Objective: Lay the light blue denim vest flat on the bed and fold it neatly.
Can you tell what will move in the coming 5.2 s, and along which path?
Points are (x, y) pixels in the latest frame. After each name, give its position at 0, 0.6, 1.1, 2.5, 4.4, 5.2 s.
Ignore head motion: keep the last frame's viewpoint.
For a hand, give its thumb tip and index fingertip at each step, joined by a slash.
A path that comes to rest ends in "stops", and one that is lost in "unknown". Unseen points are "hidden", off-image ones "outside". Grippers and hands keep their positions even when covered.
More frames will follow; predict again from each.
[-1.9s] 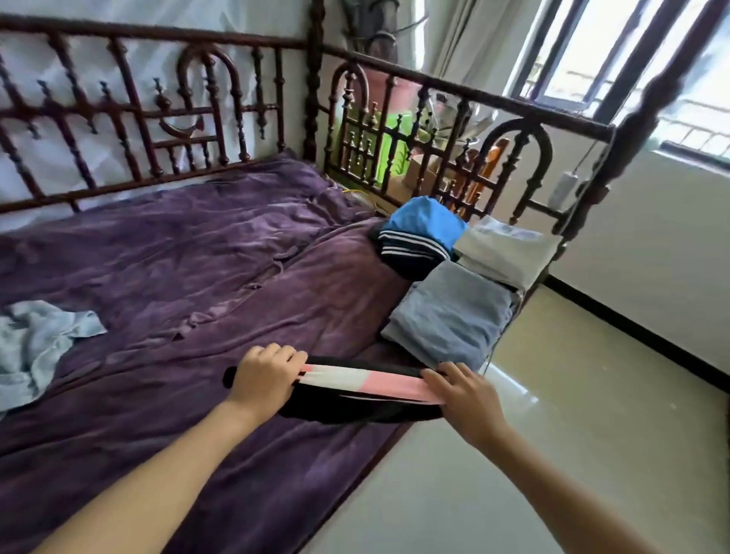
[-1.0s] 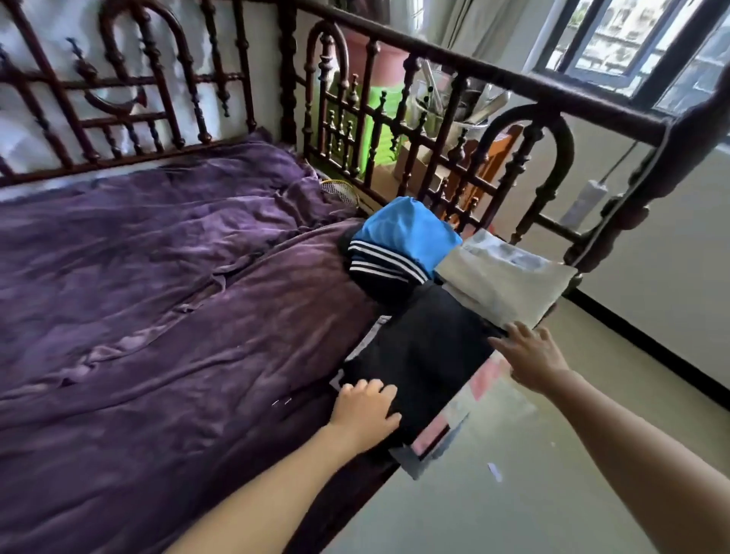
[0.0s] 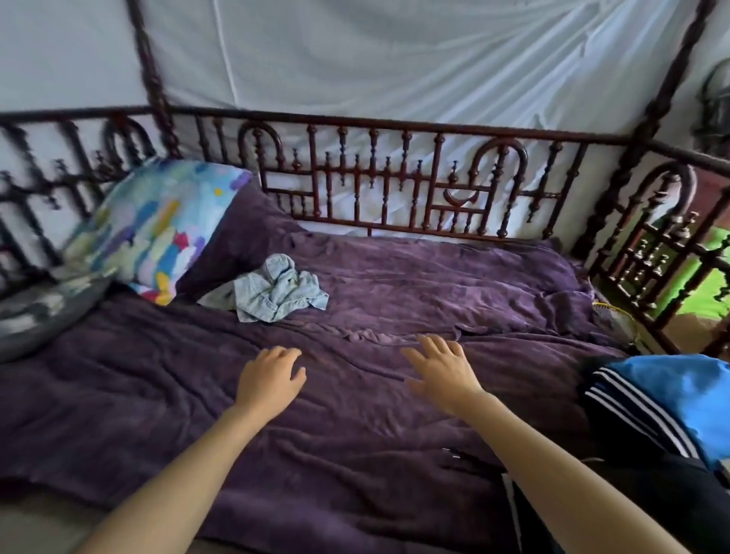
light blue denim vest: (271, 291) (271, 291) (271, 291) (263, 282) (190, 287) (181, 319)
left hand: (304, 363)/(299, 346) (137, 304)/(138, 288) (92, 300)/(92, 288) (182, 309)/(184, 306) (75, 229)/(84, 234) (81, 272)/(81, 277)
right hand: (402, 376)/(398, 342) (240, 324)/(248, 297) (206, 306)/(213, 287) (257, 311)/(262, 303) (288, 266)/(286, 257) (239, 357)/(256, 348)

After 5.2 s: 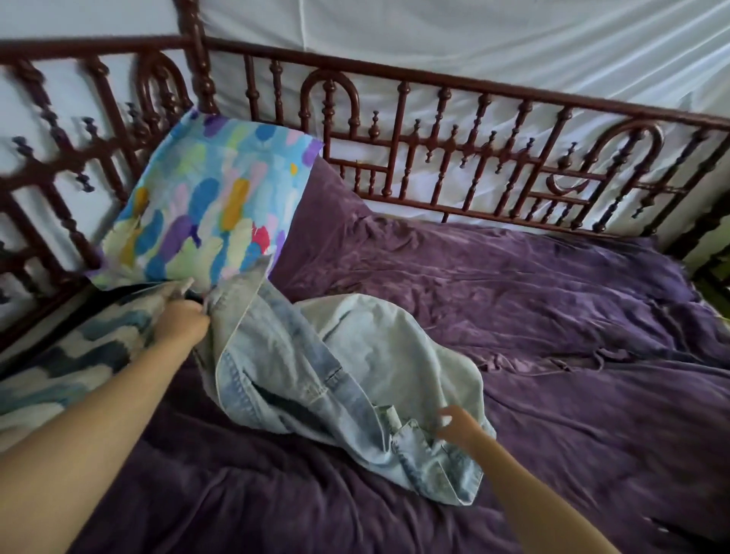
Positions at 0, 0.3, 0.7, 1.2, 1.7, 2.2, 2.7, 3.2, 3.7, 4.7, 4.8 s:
light blue denim vest: (348, 383) (349, 393) (364, 392) (375, 375) (349, 377) (333, 338) (447, 260) (452, 315) (365, 435) (359, 432) (360, 429)
left hand: (204, 319)/(200, 324) (287, 400)/(291, 400) (356, 446)/(357, 442) (402, 445)/(415, 413) (368, 340)/(357, 350) (331, 223)/(316, 226) outside outside (285, 424)/(260, 409) (308, 506)/(297, 504) (304, 505)/(292, 494)
right hand: (432, 434)/(437, 412) (442, 474)/(444, 463) (443, 498)/(453, 472) (425, 454)/(421, 443) (422, 388)/(421, 372) (505, 280)/(505, 280) outside outside (435, 439)/(449, 412) outside outside

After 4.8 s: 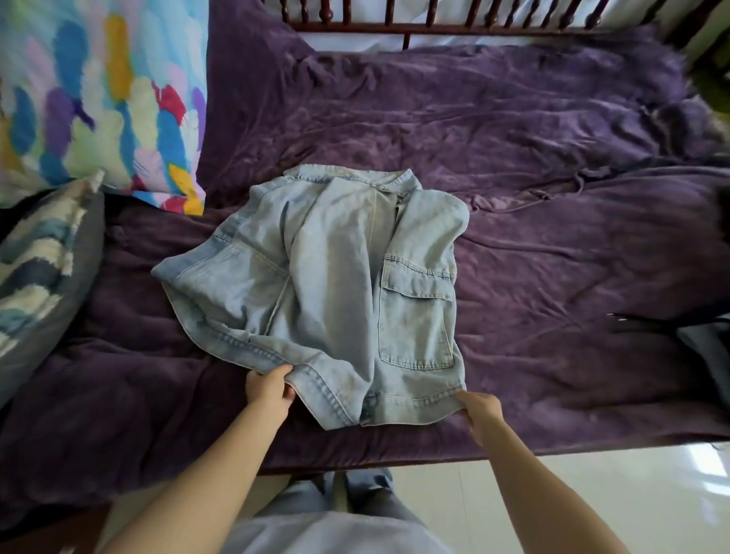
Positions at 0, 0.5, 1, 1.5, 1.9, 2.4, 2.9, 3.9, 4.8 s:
light blue denim vest: (336, 291) (359, 310) (354, 310) (368, 307) (384, 305) (385, 304) (392, 305) (397, 312) (398, 265)
left hand: (294, 365)/(281, 359) (271, 415)/(266, 405) (214, 344)/(217, 343) (281, 347)/(286, 324) (280, 407)/(315, 374) (237, 414)/(245, 364) (235, 429)/(242, 403) (308, 297)/(305, 305) (330, 234)/(326, 229)
right hand: (453, 396)/(458, 404) (537, 434)/(552, 449) (393, 435)/(395, 415) (400, 366)/(399, 359) (414, 380)/(416, 388) (371, 380)/(392, 375) (433, 434)/(431, 428) (435, 310)/(435, 316) (386, 191)/(398, 180)

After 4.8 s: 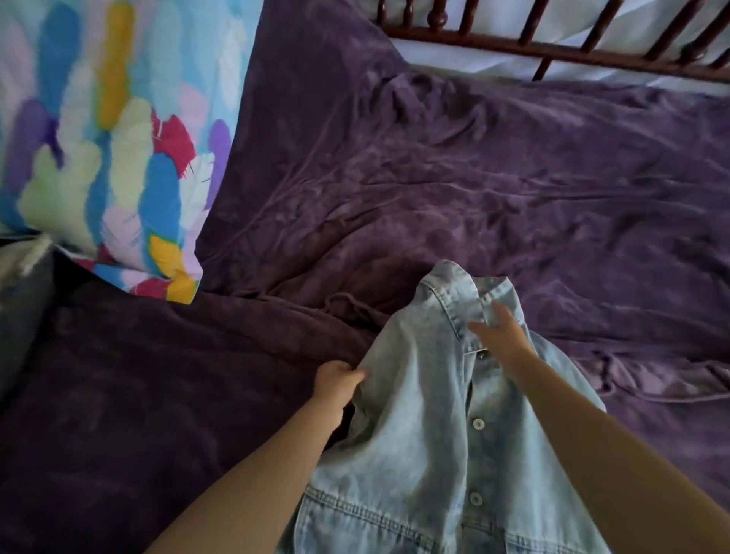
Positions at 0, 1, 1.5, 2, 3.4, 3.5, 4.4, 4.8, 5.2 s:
light blue denim vest: (456, 480) (426, 479) (431, 482) (429, 494) (421, 483) (424, 485) (416, 522) (415, 533) outside
left hand: (362, 377)/(355, 382) (271, 365)/(255, 347) (411, 397)/(416, 387) (488, 333)/(481, 331) (430, 316)/(416, 299) (445, 334)/(422, 308) outside/(436, 535) outside outside
right hand: (465, 323)/(488, 302) (468, 403)/(485, 370) (489, 413)/(498, 390) (589, 415)/(595, 410) (599, 387)/(600, 366) (601, 425)/(605, 411) outside outside outside

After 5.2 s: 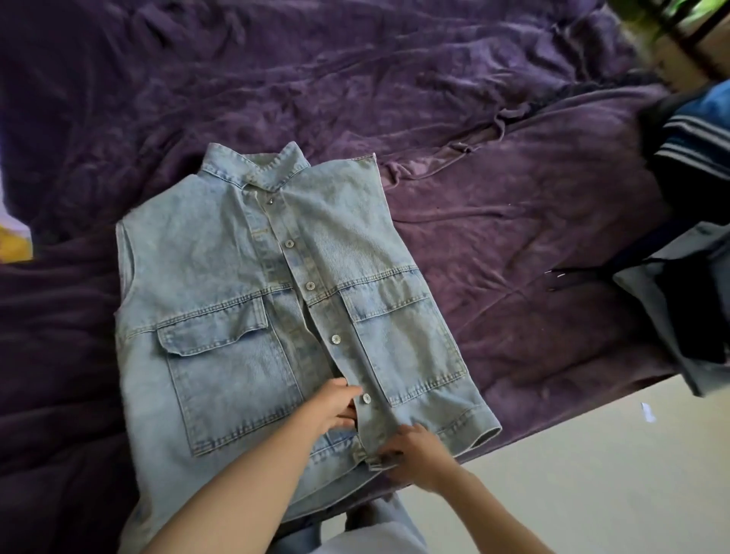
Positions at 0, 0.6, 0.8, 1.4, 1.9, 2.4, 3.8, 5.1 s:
light blue denim vest: (297, 326) (290, 333) (292, 336) (292, 338) (295, 334) (292, 336) (276, 266) (282, 310)
left hand: (361, 390)/(349, 386) (338, 509)/(316, 468) (328, 477)/(324, 446) (335, 512)/(319, 495) (324, 382)/(314, 364) (225, 308)/(231, 309) (189, 184)/(187, 179) (105, 293)/(121, 277)
right hand: (388, 464)/(372, 450) (372, 454)/(366, 447) (379, 437)/(387, 448) (379, 473)/(368, 478) (379, 491)/(367, 477) (326, 318)/(324, 322) (305, 156)/(304, 141) (377, 283)/(377, 251)

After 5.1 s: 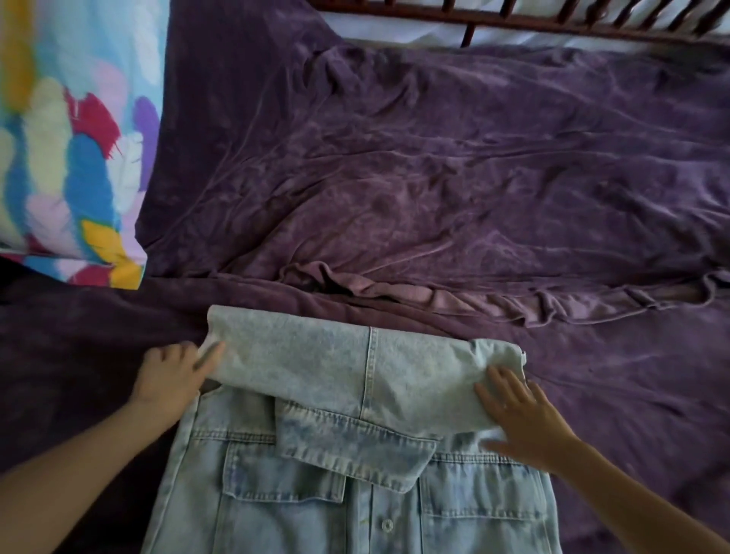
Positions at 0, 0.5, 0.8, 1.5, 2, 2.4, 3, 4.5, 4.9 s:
light blue denim vest: (365, 457) (364, 460) (365, 458) outside outside outside outside outside outside
left hand: (187, 370)/(210, 345) (254, 339)/(272, 298) (248, 357)/(244, 343) (141, 492)/(151, 471) outside outside/(187, 551) (239, 471)/(246, 450) outside/(214, 524) outside/(287, 550)
right hand: (490, 458)/(499, 406) (479, 348)/(461, 315) (488, 317)/(480, 308) (546, 482)/(546, 479) outside outside (477, 482)/(467, 432) outside outside

